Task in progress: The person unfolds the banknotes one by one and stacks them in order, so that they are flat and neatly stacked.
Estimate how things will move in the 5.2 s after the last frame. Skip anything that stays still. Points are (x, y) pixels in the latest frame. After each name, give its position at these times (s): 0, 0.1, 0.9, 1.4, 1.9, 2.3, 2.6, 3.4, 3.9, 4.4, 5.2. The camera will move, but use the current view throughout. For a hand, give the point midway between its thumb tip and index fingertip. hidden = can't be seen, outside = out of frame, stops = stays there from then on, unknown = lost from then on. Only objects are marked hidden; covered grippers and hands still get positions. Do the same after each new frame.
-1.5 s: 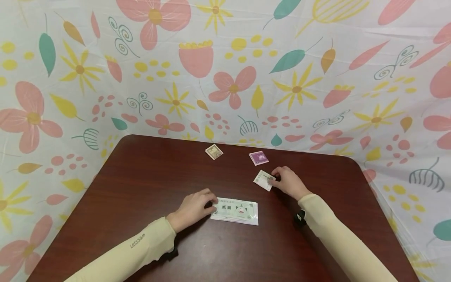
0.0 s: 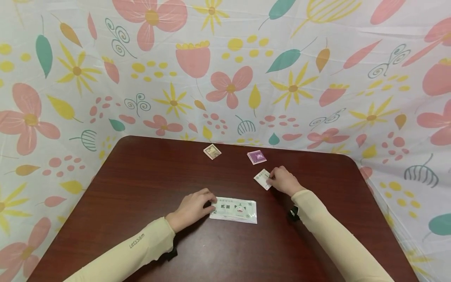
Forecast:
white banknote with grey-green print: (264, 179) (264, 179) (268, 181) (265, 186) (260, 190) (253, 194) (248, 199) (237, 202) (237, 201) stops
left hand: (223, 206) (223, 206) (224, 206) (224, 206) (223, 206) (223, 206) (224, 204) (233, 205) (233, 205) (233, 203) (232, 199)
right hand: (277, 179) (275, 176) (281, 178) (281, 180) (277, 183) (270, 188) (265, 192) (254, 195) stops

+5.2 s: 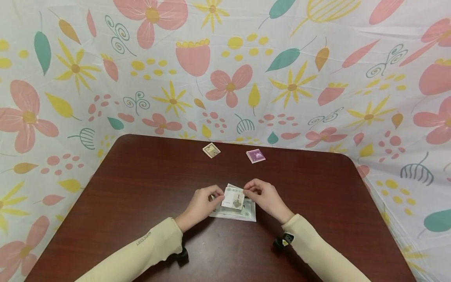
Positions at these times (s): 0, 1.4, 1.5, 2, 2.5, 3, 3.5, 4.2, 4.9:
white banknote with grey-green print: (234, 197) (235, 201) (235, 202) (233, 199) (234, 198) (232, 201) (231, 205) stops
left hand: (231, 197) (231, 199) (231, 200) (228, 197) (222, 196) (223, 200) (223, 203) stops
right hand: (251, 191) (254, 188) (254, 189) (257, 193) (261, 194) (258, 199) (256, 203) stops

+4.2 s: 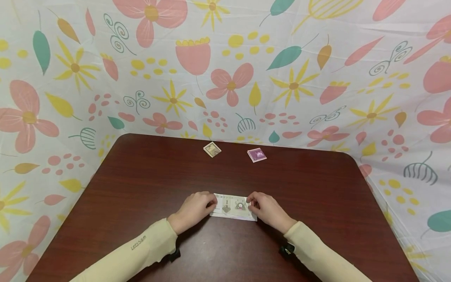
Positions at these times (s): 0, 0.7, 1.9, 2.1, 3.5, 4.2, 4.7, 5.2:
purple banknote: (256, 155) (256, 155) (256, 155) (256, 155) (258, 157) (259, 163) (257, 170) (254, 176)
right hand: (256, 205) (256, 205) (269, 174) (271, 166) (270, 155) (273, 160) (272, 165) (269, 171)

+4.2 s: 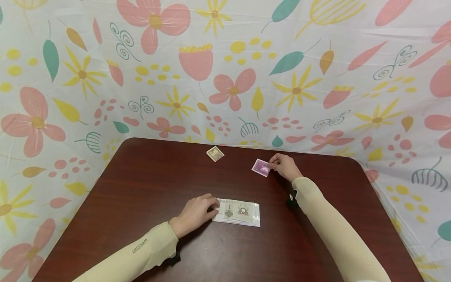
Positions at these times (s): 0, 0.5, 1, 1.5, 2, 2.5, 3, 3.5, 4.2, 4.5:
purple banknote: (261, 168) (259, 174) (256, 180) (251, 191) (244, 201) (240, 203) stops
left hand: (226, 209) (225, 209) (225, 209) (225, 209) (230, 206) (237, 205) (237, 205) (236, 202) stops
right hand: (277, 165) (275, 169) (272, 176) (266, 186) (259, 195) (255, 196) stops

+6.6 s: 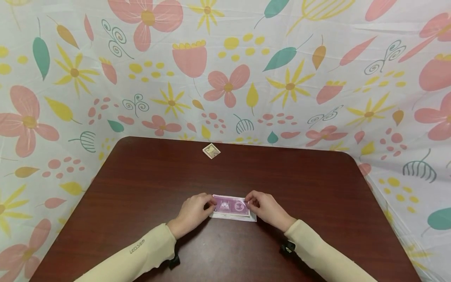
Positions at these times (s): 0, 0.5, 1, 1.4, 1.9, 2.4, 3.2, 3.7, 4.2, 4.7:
left hand: (224, 206) (224, 206) (224, 206) (219, 203) (212, 176) (211, 154) (213, 151) (213, 153) stops

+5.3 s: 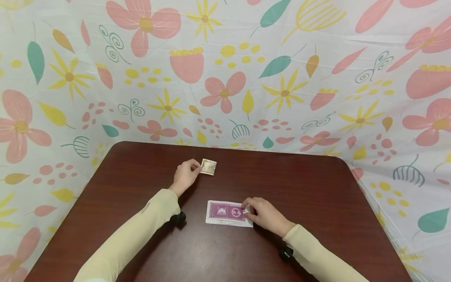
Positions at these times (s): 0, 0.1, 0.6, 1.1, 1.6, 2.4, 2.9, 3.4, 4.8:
yellow-brown banknote: (208, 167) (209, 170) (209, 173) (213, 176) (221, 184) (229, 197) (230, 198) (230, 199) (228, 210)
left hand: (209, 168) (209, 170) (210, 173) (212, 175) (219, 183) (227, 195) (223, 197) (219, 199) (221, 211)
right hand: (251, 212) (251, 212) (251, 212) (251, 210) (250, 204) (250, 194) (253, 201) (255, 200) (250, 210)

